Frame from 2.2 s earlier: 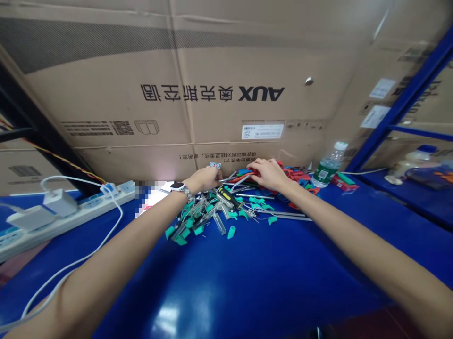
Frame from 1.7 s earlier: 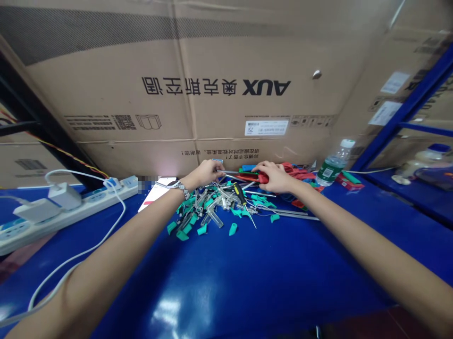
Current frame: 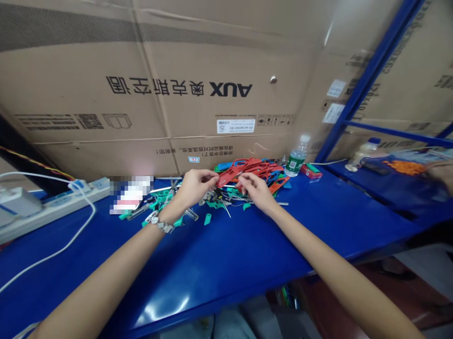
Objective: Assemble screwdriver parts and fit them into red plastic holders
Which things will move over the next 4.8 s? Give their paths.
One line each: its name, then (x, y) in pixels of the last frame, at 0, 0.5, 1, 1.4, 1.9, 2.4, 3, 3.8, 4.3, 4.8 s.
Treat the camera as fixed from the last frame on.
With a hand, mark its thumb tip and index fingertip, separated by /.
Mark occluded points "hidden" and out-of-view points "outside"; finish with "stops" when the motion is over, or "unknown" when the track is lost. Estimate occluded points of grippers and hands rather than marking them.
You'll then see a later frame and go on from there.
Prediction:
red plastic holder half with loop: (228, 176) (200, 203) (209, 234) stops
second red plastic holder half: hidden hidden hidden (256, 179) (246, 190) (237, 187) (230, 197) (227, 201) stops
metal tube wired to clear cylinder: hidden hidden hidden hidden hidden hidden hidden (171, 181) (163, 170) (186, 203)
left hand: (218, 178)/(220, 181) (196, 212)/(188, 230) (197, 208)/(183, 226) (245, 183)/(245, 181) (226, 193)/(224, 196) (211, 191)/(212, 194) (184, 198)/(183, 201) (155, 196)/(158, 198) (151, 189)/(149, 178) (163, 197)/(171, 187)
right hand: (237, 178)/(238, 181) (202, 204)/(201, 208) (229, 199)/(231, 204) (262, 176)/(263, 186) (248, 179)/(252, 190) (251, 186)/(251, 193) (241, 197)/(248, 198) (180, 182)/(185, 181) (169, 168)/(175, 175) (167, 202)/(183, 207)

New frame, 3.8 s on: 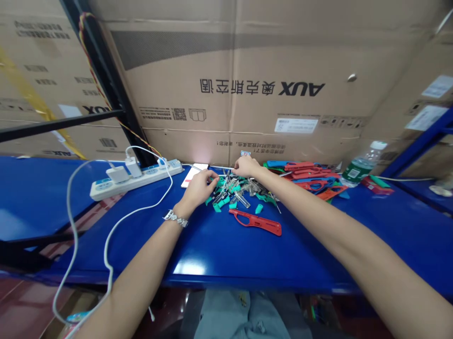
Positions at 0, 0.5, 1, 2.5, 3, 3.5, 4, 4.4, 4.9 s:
metal tube wired to clear cylinder: (225, 169) (230, 156) (255, 186) (247, 209) (247, 211) (247, 211) (249, 205) (248, 207) (250, 203)
left hand: (217, 178)/(218, 180) (221, 170)/(221, 161) (236, 178)/(240, 171) (238, 199)/(228, 204) (240, 203)/(230, 209) (240, 203)/(230, 209) (241, 197)/(229, 208) (241, 198)/(232, 211) (245, 204)/(242, 209)
right hand: (233, 171)/(236, 171) (234, 156)/(236, 162) (247, 181)/(254, 189) (254, 218)/(251, 207) (257, 225)/(254, 217) (257, 221)/(256, 218) (263, 215)/(256, 204) (261, 218)/(260, 209) (259, 205)/(259, 202)

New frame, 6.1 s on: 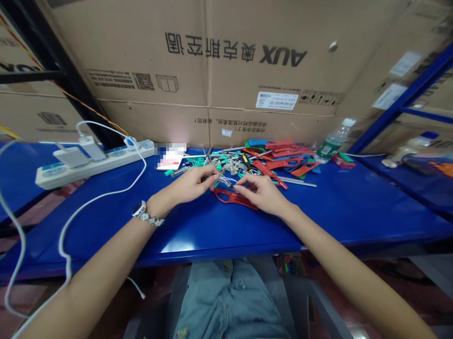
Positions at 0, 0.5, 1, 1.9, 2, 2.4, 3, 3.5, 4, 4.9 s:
metal tube wired to clear cylinder: (226, 181) (222, 187) (223, 192) (220, 193) (220, 194) (223, 194) (222, 192) (230, 197) (235, 199) (235, 200)
left hand: (221, 176)/(217, 184) (227, 201)/(217, 188) (229, 208)/(216, 192) (225, 204)/(215, 195) (225, 204)/(216, 195) (232, 203)/(233, 195) (224, 199)/(232, 191) (237, 194)/(238, 198) (240, 197)/(239, 200) (231, 196)/(231, 200)
right hand: (234, 188)/(237, 191) (234, 192)/(235, 193) (234, 192)/(236, 189) (239, 198)/(237, 200) (240, 199)/(237, 201) (242, 199)/(237, 201) (243, 198)/(237, 200) (244, 199)/(237, 200) (249, 198)/(239, 200) (248, 199)/(235, 194)

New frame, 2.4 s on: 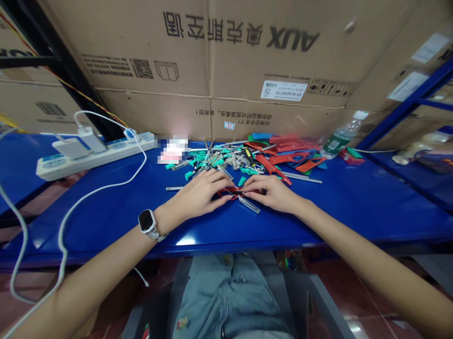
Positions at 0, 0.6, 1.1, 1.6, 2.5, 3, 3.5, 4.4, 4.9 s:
metal tube wired to clear cylinder: (225, 189) (224, 187) (232, 192) (237, 194) (237, 196) (237, 197) (231, 191) (232, 192) (234, 195)
left hand: (234, 198)/(235, 190) (225, 194)/(234, 186) (239, 190)/(240, 193) (242, 192)/(241, 196) (232, 191)/(233, 195) (231, 192)/(231, 197) (231, 193)/(231, 196) (232, 193)/(230, 197) (234, 191)/(229, 199)

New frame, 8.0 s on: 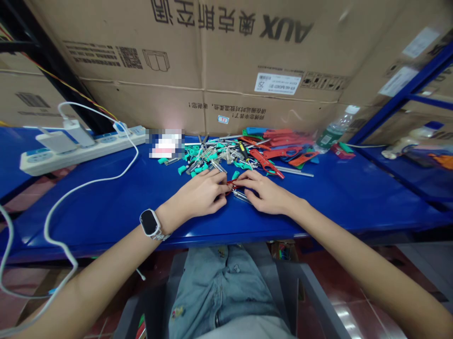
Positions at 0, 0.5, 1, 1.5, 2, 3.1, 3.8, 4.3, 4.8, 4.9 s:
red plastic holder half with loop: (231, 186) (228, 188) (225, 193) (226, 191) (228, 188) stops
metal tube wired to clear cylinder: (234, 190) (222, 189) (215, 190) (216, 188) (217, 186) (219, 186) (212, 184) stops
small green plastic trigger piece: hidden hidden hidden hidden hidden hidden (238, 164) (233, 155) (222, 160) (221, 161)
left hand: (226, 195)/(229, 194) (211, 192)/(223, 182) (207, 197)/(212, 193) (206, 189)/(213, 192) (223, 191)/(218, 187) (229, 196)/(233, 187) (221, 165)/(221, 168) (222, 169)/(226, 157) (221, 162)/(224, 160) (221, 161)/(220, 160)
right hand: (244, 192)/(230, 188) (239, 197)/(243, 196) (236, 183)/(233, 187) (237, 189)/(236, 188) (239, 187)/(233, 184) (237, 187)/(237, 188) (241, 166)/(240, 164) (230, 160)/(234, 162) (219, 162)/(219, 160) (217, 167)/(219, 163)

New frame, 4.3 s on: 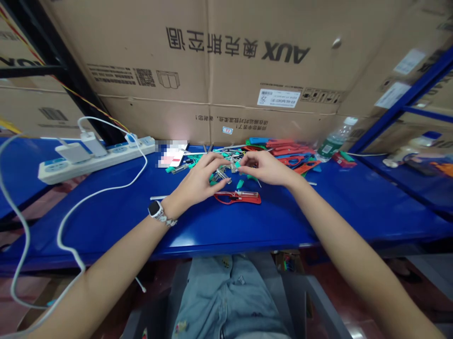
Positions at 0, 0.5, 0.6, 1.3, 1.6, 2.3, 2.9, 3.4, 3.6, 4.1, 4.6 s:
small green plastic trigger piece: (238, 165) (228, 169) (227, 171) (228, 170) (225, 169) (221, 175) (222, 196) (225, 197) (225, 197) (229, 197) (230, 196)
left hand: (228, 178)/(232, 166) (227, 172)/(230, 170) (227, 170)/(226, 169) (227, 173)/(225, 169) (227, 172)/(226, 167) (222, 181)/(222, 176) (219, 191)/(220, 195) (221, 193)/(222, 197) (220, 193)/(222, 197) (225, 195)/(222, 198) (220, 196)/(220, 197)
right hand: (236, 170)/(239, 171) (226, 171)/(225, 169) (224, 176)/(225, 173) (225, 176)/(227, 171) (227, 170)/(227, 170) (221, 177)/(223, 181) (233, 182)/(235, 184) (238, 203)/(233, 201) (237, 203)/(233, 201) (234, 204)/(235, 196) (230, 199)/(232, 199)

